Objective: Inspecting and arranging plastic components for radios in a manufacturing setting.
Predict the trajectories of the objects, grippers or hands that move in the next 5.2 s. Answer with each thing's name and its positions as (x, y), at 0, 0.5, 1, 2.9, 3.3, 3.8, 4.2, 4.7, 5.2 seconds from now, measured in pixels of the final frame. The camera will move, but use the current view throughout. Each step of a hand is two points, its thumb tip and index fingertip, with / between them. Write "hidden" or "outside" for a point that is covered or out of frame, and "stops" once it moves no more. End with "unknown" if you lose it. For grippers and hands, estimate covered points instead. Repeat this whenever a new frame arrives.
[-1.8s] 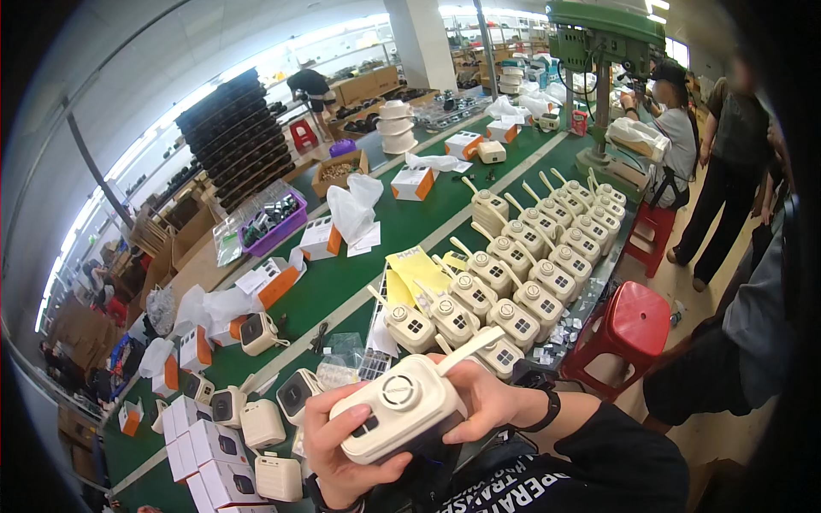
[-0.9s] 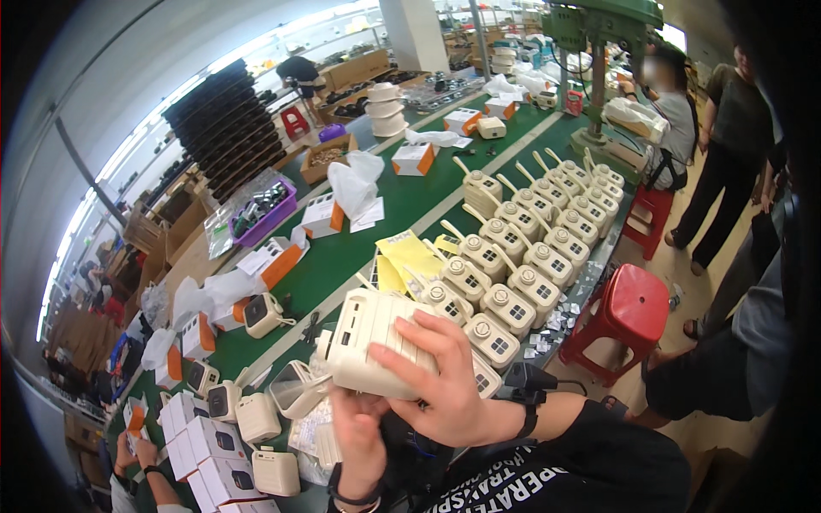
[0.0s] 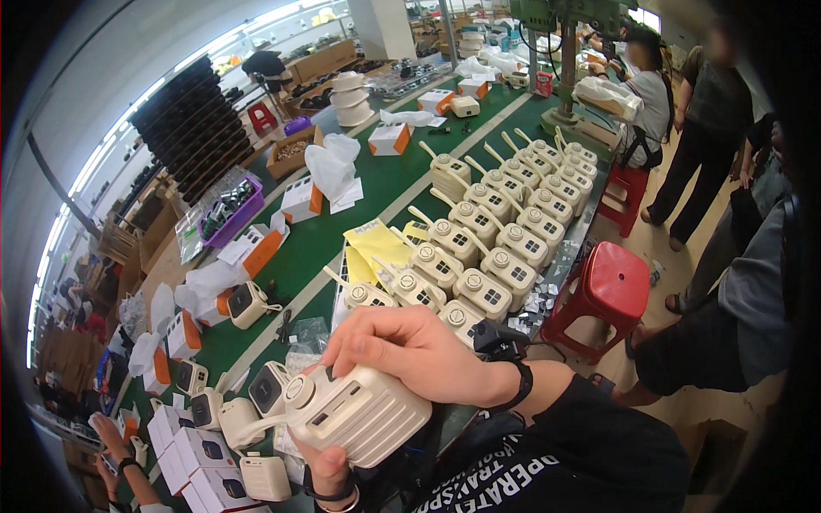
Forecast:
cream portable radio with strap: (357, 410) (353, 413) (368, 416) (312, 412) (318, 407) (388, 216) (405, 227) (411, 221) (419, 215)
cream portable radio with strap: (246, 304) (246, 304) (246, 304) (246, 304) (246, 304) (246, 304) (312, 235) (429, 114) (394, 272)
left hand: (323, 442)/(306, 375) (324, 450)/(309, 379) (328, 449)/(316, 373) (278, 428)/(292, 379) (277, 425)/(294, 380) (279, 283)/(248, 272) (301, 296)/(276, 260) (279, 238)/(322, 239) (281, 344)/(330, 273)
right hand: (354, 355)/(339, 371) (360, 387)/(321, 366) (363, 349)/(350, 371) (323, 380)/(301, 355) (345, 411)/(301, 343) (390, 217)/(406, 196) (415, 245)/(423, 216) (400, 230)/(394, 197) (435, 339)/(414, 221)

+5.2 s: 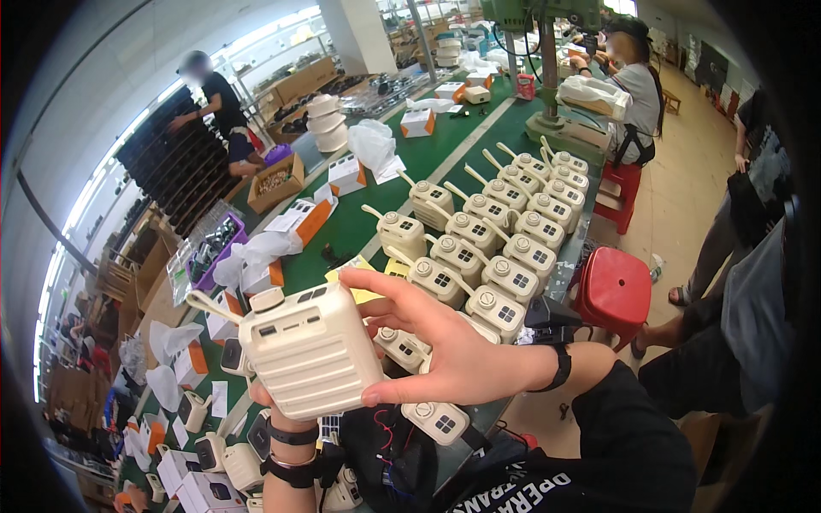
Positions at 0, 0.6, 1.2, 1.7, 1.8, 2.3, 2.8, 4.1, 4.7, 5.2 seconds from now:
cream portable radio with strap: (312, 350) (364, 316) (432, 275) (650, 281) (660, 284) (580, 374) (686, 242) (700, 271) (690, 278) (694, 276)
cream portable radio with strap: (235, 357) (235, 357) (252, 341) (268, 354) (272, 357) (301, 379) stops
left hand: (247, 387)/(300, 306) (242, 299)/(230, 298) (264, 351)/(229, 353) (307, 294)/(272, 284) (304, 296)/(271, 287) (240, 350)/(227, 351) (615, 218)/(603, 197) (637, 284)/(629, 260) (619, 299)/(615, 262) (618, 299)/(612, 258)
right hand: (372, 399)/(353, 275) (390, 362)/(374, 264) (465, 296)/(464, 239) (533, 285)/(532, 250) (540, 286)/(542, 247) (475, 382)/(477, 288) (696, 252)/(704, 211) (688, 250)/(673, 226) (677, 248)/(668, 245) (678, 264)/(671, 237)

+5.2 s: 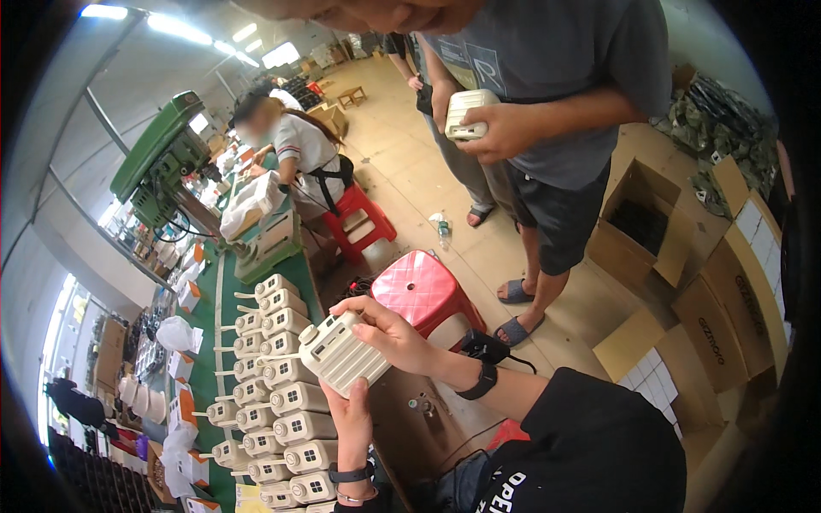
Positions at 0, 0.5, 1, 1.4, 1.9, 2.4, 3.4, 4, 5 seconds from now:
cream portable radio with strap: (344, 354) (350, 355) (357, 358) (320, 388) outside outside hidden hidden outside
left hand: (358, 381)/(331, 356) (362, 381)/(341, 358) (367, 386)/(344, 362) (324, 420)/(317, 390) outside outside outside outside unknown
right hand: (354, 325)/(333, 311) (364, 302)/(340, 315) (356, 304)/(352, 319) (331, 322)/(302, 335) (236, 503)/(200, 479) outside (220, 496)/(213, 477) (194, 510)/(189, 491) outside

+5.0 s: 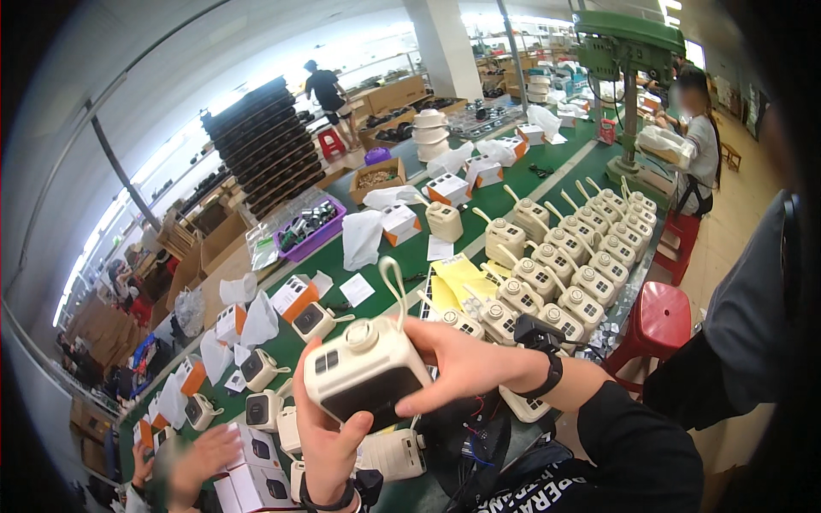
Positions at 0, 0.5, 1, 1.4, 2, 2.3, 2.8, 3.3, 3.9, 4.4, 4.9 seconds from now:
cream portable radio with strap: (368, 373) (358, 366) (404, 400) (411, 407) (428, 420) (438, 423) (431, 426) (451, 415) (452, 371) (555, 189) (552, 209)
cream portable radio with strap: (259, 369) (259, 369) (259, 369) (259, 369) (259, 369) (259, 369) (259, 369) (259, 369) (259, 369) (259, 369) (320, 321)
left hand: (371, 412)/(311, 343) (413, 393)/(360, 374) (375, 416)/(360, 374) (378, 424)/(356, 385) (357, 410)/(393, 383) (363, 409)/(404, 387) (355, 405)/(418, 373) (374, 404)/(425, 378) (407, 387)/(398, 355) (301, 288)/(269, 279) (328, 345)/(293, 318)
right hand: (399, 411)/(362, 339) (366, 404)/(356, 360) (444, 420)/(401, 363) (450, 407)/(426, 371) (482, 384)/(436, 363) (471, 393)/(451, 372) (496, 394)/(449, 349) (472, 377)/(459, 352) (475, 363)/(469, 311) (546, 191)/(559, 181) (544, 200)/(560, 193)

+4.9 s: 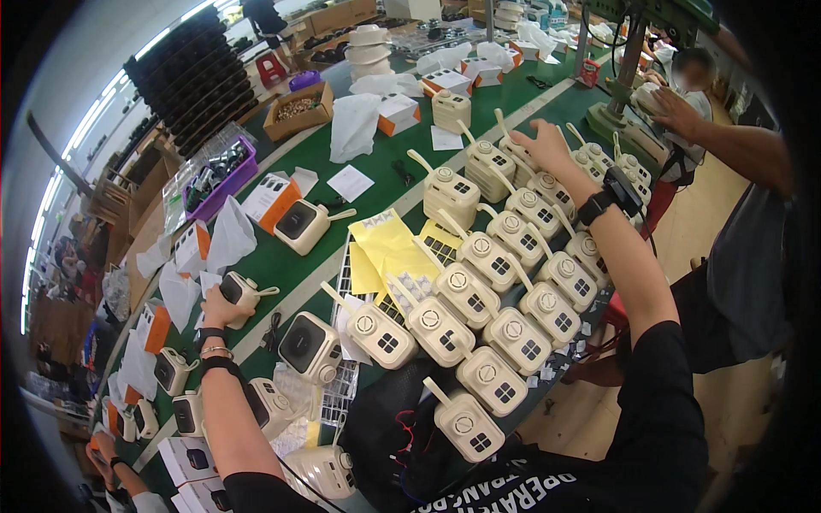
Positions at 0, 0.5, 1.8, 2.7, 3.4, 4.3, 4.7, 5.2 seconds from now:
cream portable radio with strap: (301, 226) (309, 222) (325, 199) outside (264, 481) (256, 511) (284, 499) (394, 205)
cream portable radio with strap: (239, 292) (280, 409) outside hidden (319, 482) stops
left hand: (253, 314)/(217, 285) (298, 429)/(259, 358) outside/(265, 512) outside outside/(209, 465) outside/(193, 455) outside/(225, 453) (183, 342)/(182, 324)
right hand: (512, 141)/(533, 132) (321, 237)/(346, 215) (323, 218)/(335, 170) outside outside/(278, 439) outside/(249, 502) (312, 511)/(270, 462) (398, 218)/(425, 191)

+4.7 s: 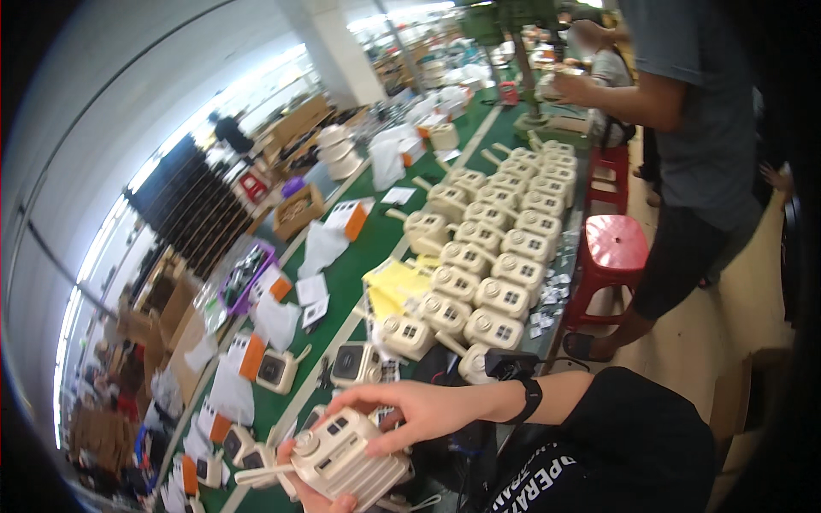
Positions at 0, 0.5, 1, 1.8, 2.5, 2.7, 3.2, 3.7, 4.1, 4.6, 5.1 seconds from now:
cream portable radio with strap: (349, 462) (387, 251) (407, 252) hidden hidden hidden hidden (405, 265) stops
cream portable radio with strap: (276, 371) (276, 371) (286, 361) (293, 315) (470, 428) (470, 431) (433, 407) (361, 432) (361, 408) (354, 467) (376, 469)
left hand: (351, 490)/(293, 429) (245, 386)/(240, 382) (303, 354)/(262, 348) (329, 332)/(264, 316) (465, 473)/(409, 422) (478, 469)/(433, 422) (425, 433)/(373, 400) (343, 452)/(320, 420) (353, 451)/(305, 418) (313, 511)/(322, 408) (346, 502)/(335, 425)
right hand: (374, 451)/(333, 416) (392, 254)/(406, 233) (415, 239)/(425, 233) (411, 248)/(389, 218) (476, 384)/(454, 330) (461, 388)/(443, 338) (463, 381)/(445, 334) (413, 453)/(377, 394) (397, 446)/(372, 379) (395, 447)/(357, 394) (369, 414)/(365, 428)

